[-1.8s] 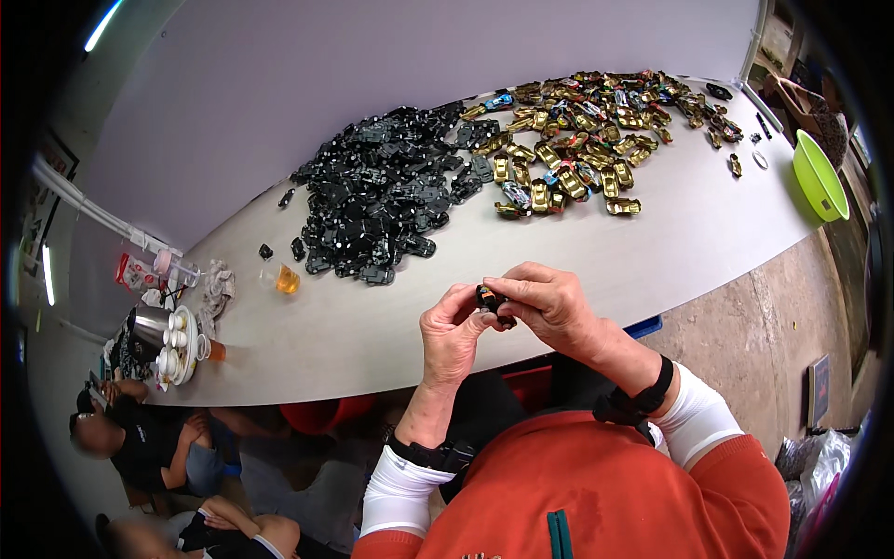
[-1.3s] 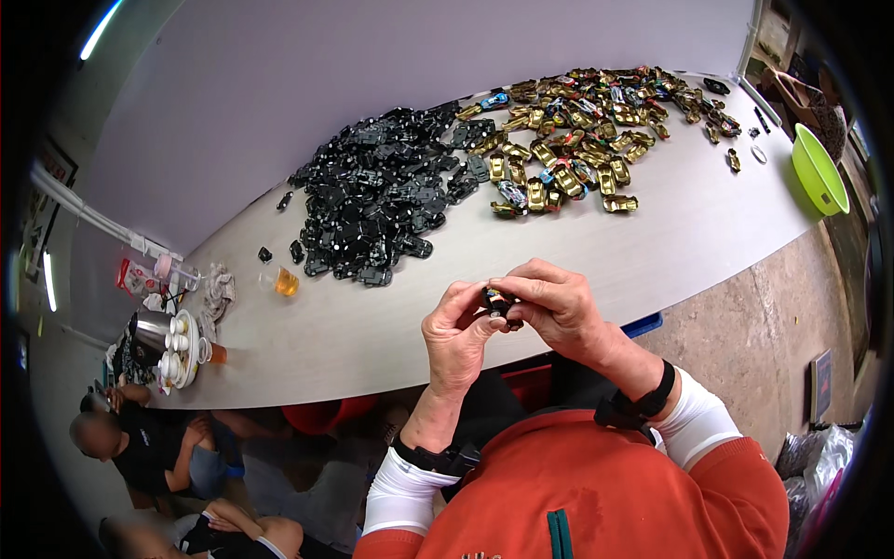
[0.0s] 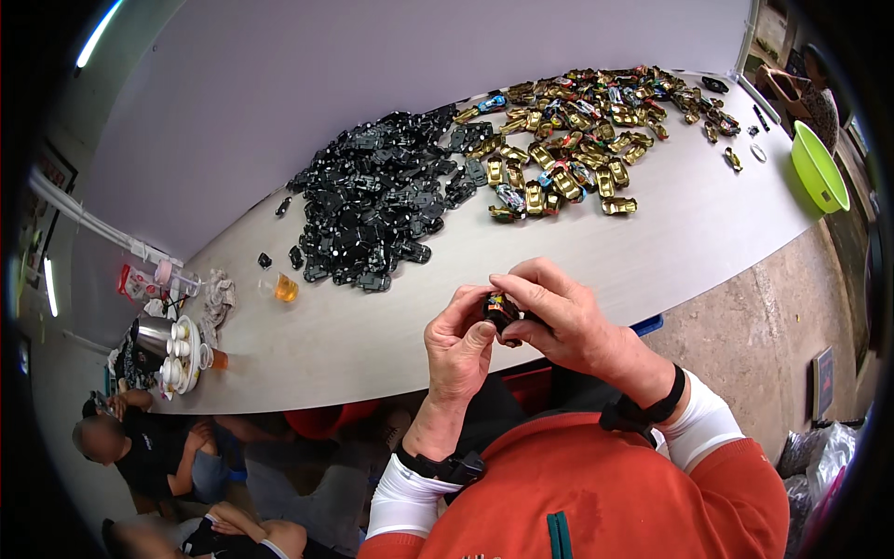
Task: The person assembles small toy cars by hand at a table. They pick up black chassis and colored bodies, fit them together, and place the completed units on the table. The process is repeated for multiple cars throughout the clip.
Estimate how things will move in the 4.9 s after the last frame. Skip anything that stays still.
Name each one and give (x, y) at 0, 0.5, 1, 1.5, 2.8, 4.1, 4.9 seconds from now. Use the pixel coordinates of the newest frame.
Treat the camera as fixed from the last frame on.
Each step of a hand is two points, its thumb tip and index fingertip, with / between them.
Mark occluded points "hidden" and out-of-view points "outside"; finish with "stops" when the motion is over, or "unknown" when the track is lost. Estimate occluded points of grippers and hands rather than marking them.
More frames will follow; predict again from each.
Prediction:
black toy car chassis: (497, 314) (498, 312) (491, 308) (495, 310) (469, 308) (477, 309) (476, 328)
yellow patterned toy car body: (499, 305) (508, 308) (502, 304) (502, 311) (481, 304) (485, 308) (483, 323)
left hand: (494, 327)/(493, 288) (494, 316)/(495, 283) (482, 316)/(480, 283) (493, 316)/(487, 292) (457, 302)/(462, 298) (478, 301)/(470, 300) (486, 332)/(486, 318)
right hand: (509, 333)/(498, 287) (506, 339)/(495, 290) (502, 329)/(490, 288) (504, 324)/(491, 297) (510, 296)/(499, 303) (507, 306)/(506, 310) (507, 317)/(498, 319)

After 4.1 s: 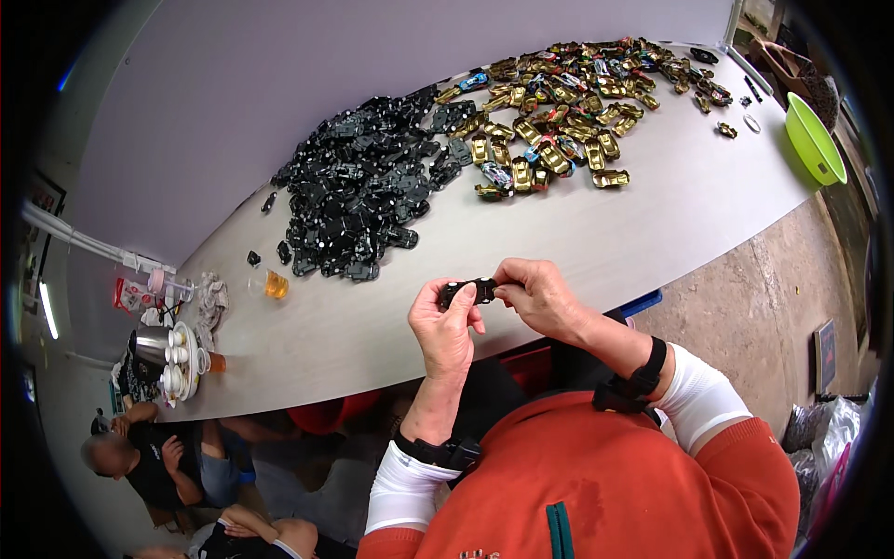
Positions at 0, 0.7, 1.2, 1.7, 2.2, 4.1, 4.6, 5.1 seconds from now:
black toy car chassis: (468, 292) (469, 312) (478, 315) (482, 312) (483, 318) hidden hidden hidden
yellow patterned toy car body: (476, 291) (476, 306) (483, 312) (487, 310) (488, 316) hidden hidden hidden
left hand: (468, 284)/(460, 283) (479, 316)/(478, 301) (493, 322)/(494, 312) stops
right hand: (499, 288)/(498, 292) (499, 299)/(490, 302) (498, 308)/(498, 311) (503, 305)/(499, 310) (505, 303)/(500, 304) (558, 230)/(561, 227) (571, 213)/(576, 221) (575, 235)/(578, 240)

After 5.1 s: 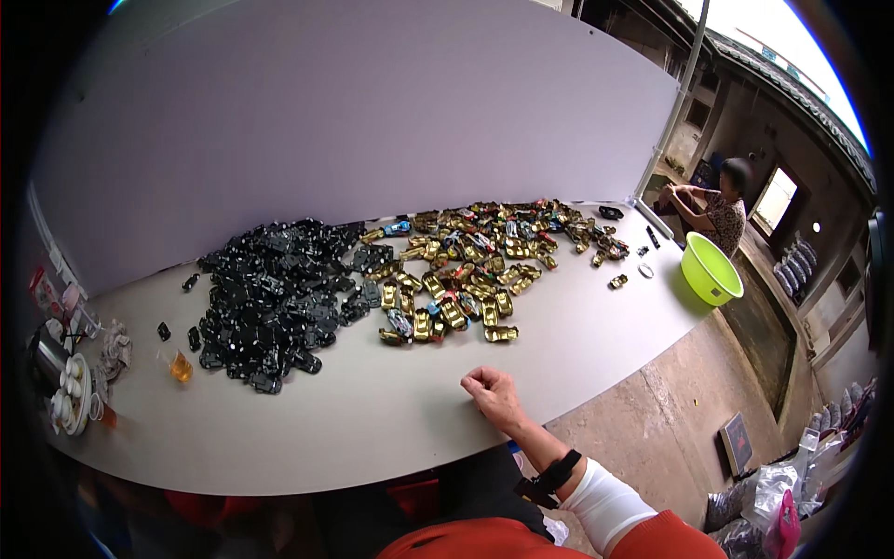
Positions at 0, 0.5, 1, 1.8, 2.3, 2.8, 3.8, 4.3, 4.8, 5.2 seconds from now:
black toy car chassis: (306, 362) (306, 362) (306, 362) (306, 362) (306, 362) (348, 407) (352, 413) (361, 414) (363, 420) (375, 423)
white and green toy car body: (393, 337) (393, 337) (381, 337) (402, 361) (412, 366) (414, 369) (380, 402) (376, 409) (367, 415) (378, 421)
right hand: (465, 382)/(467, 386) (461, 391)/(464, 394) (407, 349)/(410, 341) (411, 361)/(408, 361) (405, 376)/(414, 361) (357, 425)/(361, 409) (384, 422)/(379, 402) (384, 429)/(377, 404) (384, 437)/(365, 401) (395, 438)/(373, 404)

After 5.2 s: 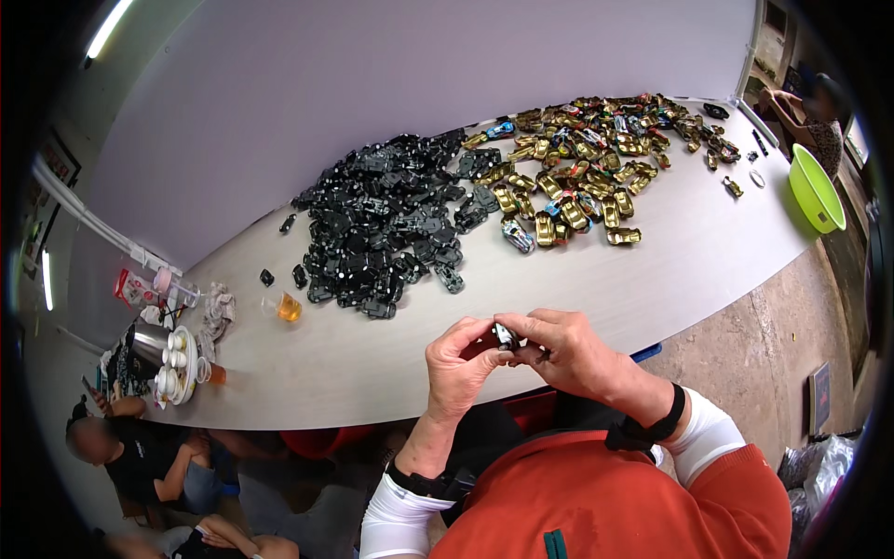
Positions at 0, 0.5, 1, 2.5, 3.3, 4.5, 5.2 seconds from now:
black toy car chassis: (503, 340) (486, 330) (482, 325) (480, 331) (486, 331) (501, 347) (527, 424)
white and green toy car body: (504, 335) (485, 324) (484, 319) (483, 327) (489, 327) (505, 344) (530, 421)
left hand: (510, 352)/(502, 320) (476, 316)/(471, 320) (497, 316)/(478, 317) (483, 322)/(478, 326) (492, 322)/(488, 324) (510, 351)/(516, 348) (530, 421)/(531, 422)
right hand: (520, 353)/(499, 318) (512, 336)/(500, 324) (509, 324)/(503, 321) (520, 326)/(517, 339) (514, 340)/(502, 341) (521, 341)/(519, 346) (536, 301)/(536, 303)

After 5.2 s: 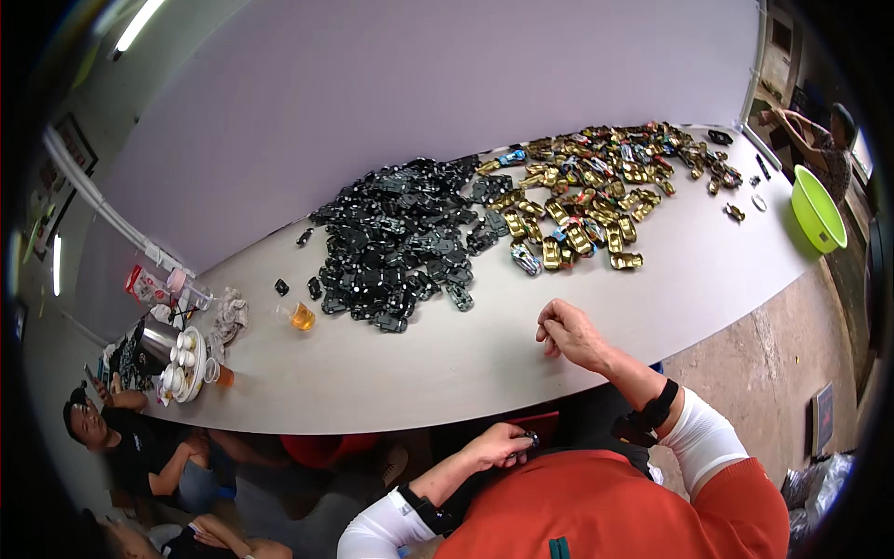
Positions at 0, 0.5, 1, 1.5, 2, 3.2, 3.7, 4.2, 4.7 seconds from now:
black toy car chassis: (460, 296) (458, 297) (478, 354) (481, 358) (483, 357) (483, 359) (482, 364) (499, 368) (505, 372)
red and blue toy car body: (562, 235) (562, 235) (562, 235) (569, 252) (557, 308) (503, 343) (495, 360) (508, 368) (510, 368)
left hand: (531, 437)/(532, 439) (503, 421)/(507, 411) (473, 351)/(475, 341) (477, 360)/(476, 343) (481, 361)/(478, 341) (485, 367)/(481, 342) (495, 377)/(486, 350) (512, 384)/(504, 355) (516, 383)/(509, 352)
right hand: (541, 321)/(541, 323) (462, 314)/(480, 296) (545, 293)/(548, 280) (580, 249)/(581, 256) (576, 282)/(575, 274) (510, 357)/(508, 341) (506, 372)/(494, 351) (519, 373)/(499, 355) (521, 384)/(502, 357)

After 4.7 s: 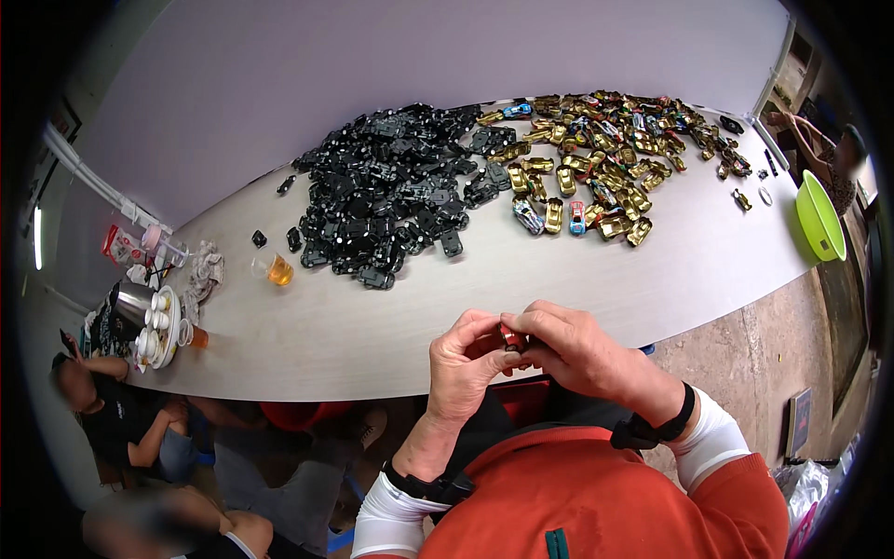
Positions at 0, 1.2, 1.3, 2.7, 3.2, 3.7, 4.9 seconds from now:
black toy car chassis: (513, 342) (511, 348) (511, 349) (479, 312) (485, 319) (471, 318) (499, 340)
red and blue toy car body: (513, 337) (512, 341) (512, 342) (493, 313) (499, 321) (484, 324) (508, 339)
left hand: (519, 354)/(513, 318) (508, 356)/(508, 318) (509, 357)/(508, 319) (472, 298)/(459, 306) (481, 303)/(465, 310) (466, 300)/(462, 305) (506, 340)/(498, 319)
right hand: (525, 356)/(507, 324) (521, 365)/(511, 334) (522, 366)/(512, 336) (518, 317)/(513, 314) (514, 325)/(506, 319) (531, 308)/(519, 306) (521, 336)/(514, 336)

